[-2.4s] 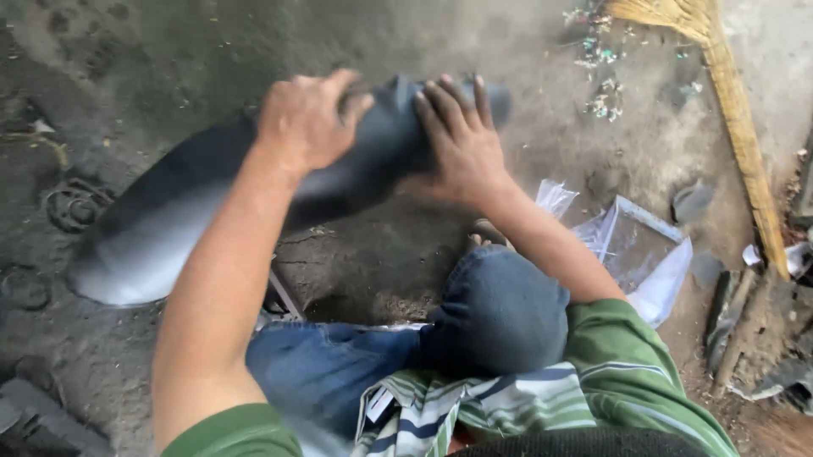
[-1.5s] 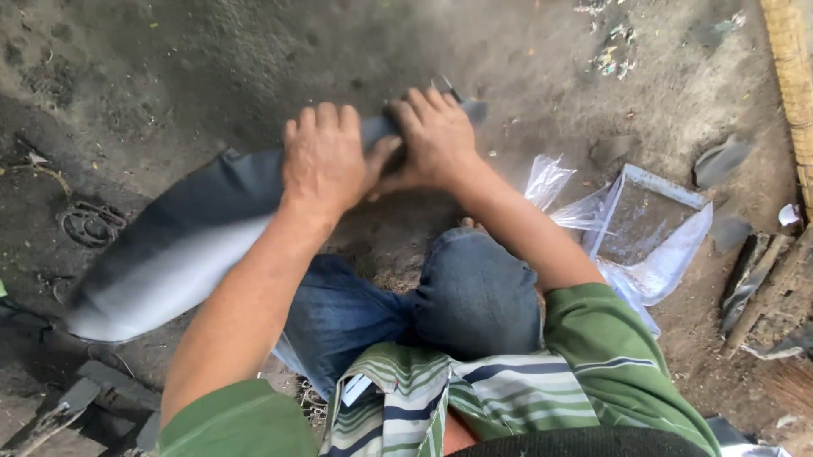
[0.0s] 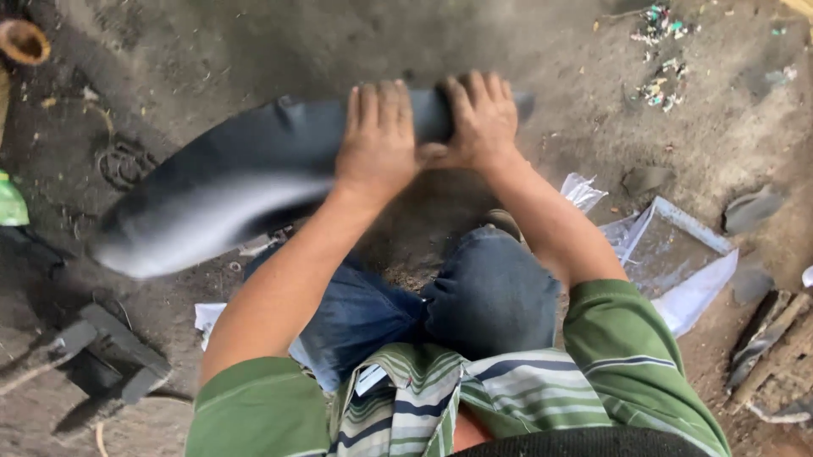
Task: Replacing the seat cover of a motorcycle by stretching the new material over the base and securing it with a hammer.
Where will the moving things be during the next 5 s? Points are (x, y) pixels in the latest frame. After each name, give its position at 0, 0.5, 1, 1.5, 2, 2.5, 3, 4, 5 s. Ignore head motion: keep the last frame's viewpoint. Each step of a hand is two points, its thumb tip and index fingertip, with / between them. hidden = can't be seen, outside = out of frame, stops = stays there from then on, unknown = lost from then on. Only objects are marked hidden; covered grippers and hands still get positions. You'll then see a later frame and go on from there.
motorcycle seat with black cover: (299, 165) (290, 159) (312, 33) (316, 66) (390, 87) (408, 95) (358, 98) (346, 92) (340, 96)
pneumatic staple gun: (264, 245) (264, 245) (264, 245) (264, 245) (264, 245) (251, 227) (335, 159) (370, 111) (379, 117)
left hand: (446, 139)/(398, 81) (444, 115)/(401, 85) (413, 97)/(398, 71) (390, 116)/(387, 125) (390, 135)/(388, 128) (274, 249)/(244, 247) (355, 205)/(341, 175) (379, 156)/(361, 145) (378, 161)/(366, 156)
right hand: (408, 146)/(449, 73) (427, 148)/(456, 85) (422, 107)/(437, 75) (411, 148)/(415, 129) (415, 133)/(419, 138) (417, 130)/(436, 134) (406, 136)/(422, 147) (382, 125)/(406, 142) (401, 144)/(407, 148)

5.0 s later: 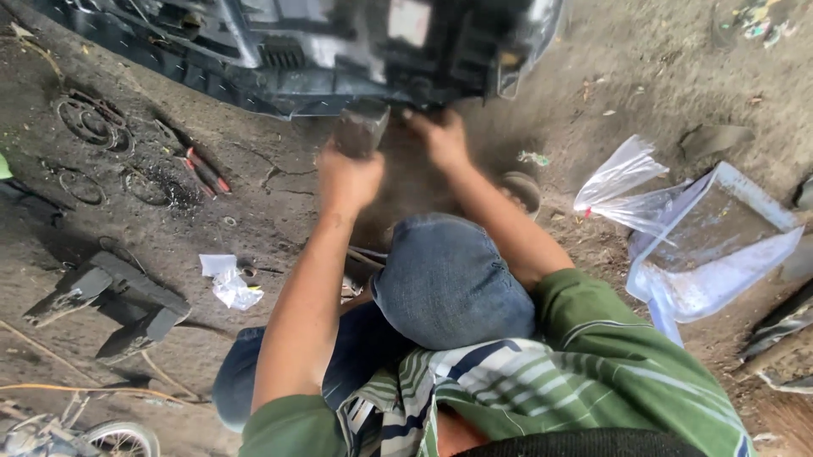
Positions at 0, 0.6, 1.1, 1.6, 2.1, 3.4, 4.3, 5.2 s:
motorcycle seat with black cover: (318, 48) (297, 46) (309, 45) (294, 32) (297, 37) (299, 42) (311, 29) (380, 27)
pneumatic staple gun: (360, 137) (370, 140) (373, 139) (324, 141) (341, 140) (394, 125) (389, 142) (397, 162)
left hand: (372, 154)/(357, 142) (382, 158)/(369, 145) (385, 150)/(365, 138) (344, 156)/(332, 140) (366, 155)/(332, 142) (398, 152)/(379, 134) (399, 163)/(382, 134) (409, 174)/(389, 123)
right hand: (403, 110)/(412, 109) (411, 103)/(421, 107) (417, 99)/(426, 104) (419, 94)/(448, 86) (436, 94)/(458, 84) (435, 94)/(454, 85) (413, 103)/(427, 107) (445, 87)/(465, 88)

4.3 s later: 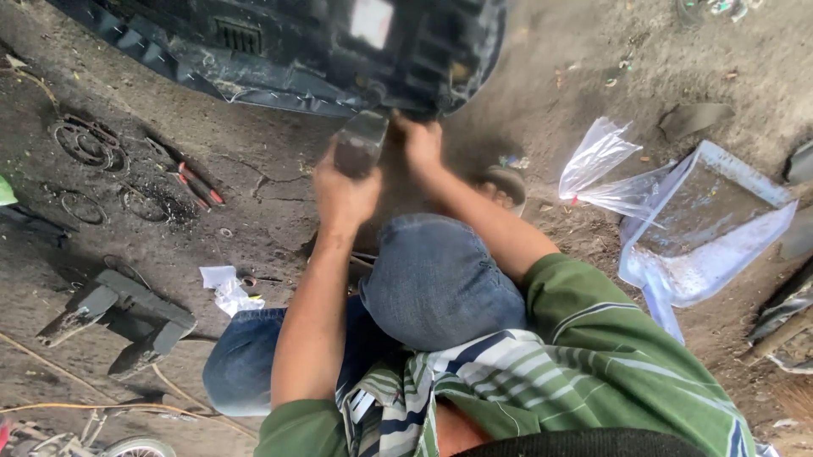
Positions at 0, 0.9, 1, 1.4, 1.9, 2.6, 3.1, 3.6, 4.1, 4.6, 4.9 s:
motorcycle seat with black cover: (286, 48) (356, 41) (370, 30) (393, 18) (314, 9) (291, 263) (302, 262) (298, 225) (294, 204) (283, 213) (282, 198)
pneumatic staple gun: (360, 147) (369, 164) (362, 175) (327, 229) (320, 314) stops
left hand: (378, 169)/(359, 142) (388, 179)/(364, 131) (382, 200)/(362, 154) (344, 225)/(339, 213) (261, 65)/(237, 38) (349, 239)/(282, 176) (306, 202)/(293, 201) (383, 231)/(268, 139) (331, 148)/(256, 105) (238, 131)/(232, 107) (281, 173)/(205, 122)
right hand: (391, 111)/(407, 114) (424, 93)/(445, 93) (428, 89)/(445, 94) (472, 94)/(476, 100) (312, 88)/(313, 60) (356, 246)/(330, 235) (311, 248)/(319, 230) (315, 169)/(335, 150) (333, 224)/(305, 102) (324, 211)/(315, 123) (327, 190)/(327, 107)

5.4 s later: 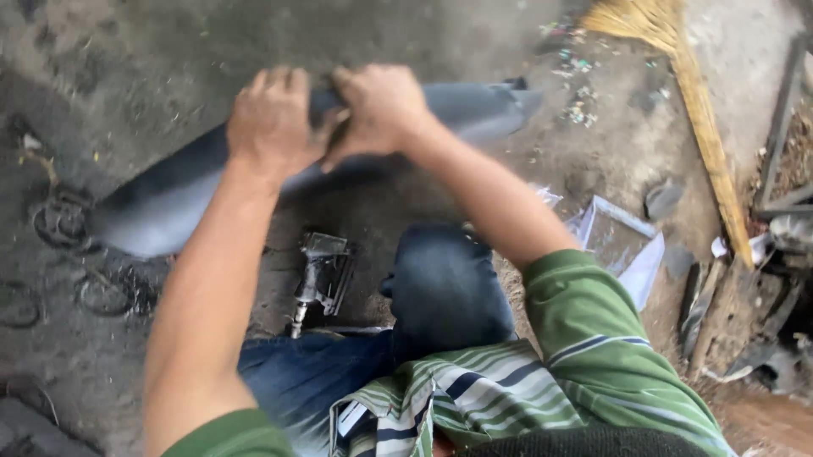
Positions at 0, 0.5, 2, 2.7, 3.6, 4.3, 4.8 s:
motorcycle seat with black cover: (311, 146) (341, 89) (380, 135) (362, 138) (357, 142) (353, 145) (355, 152)
pneumatic staple gun: (323, 270) (323, 270) (315, 266) (294, 212) (306, 197) (312, 186) (326, 189)
left hand: (336, 110)/(296, 83) (320, 116)/(305, 92) (323, 290)/(301, 273) (321, 234)/(306, 237) (322, 228)/(311, 227) (322, 219)/(315, 212) (337, 222)/(330, 219)
right hand: (331, 165)/(356, 95) (335, 142)/(345, 68) (335, 181)/(347, 185) (337, 186)/(342, 188) (333, 181)/(341, 189) (356, 191)/(363, 197) (357, 191)/(368, 194)

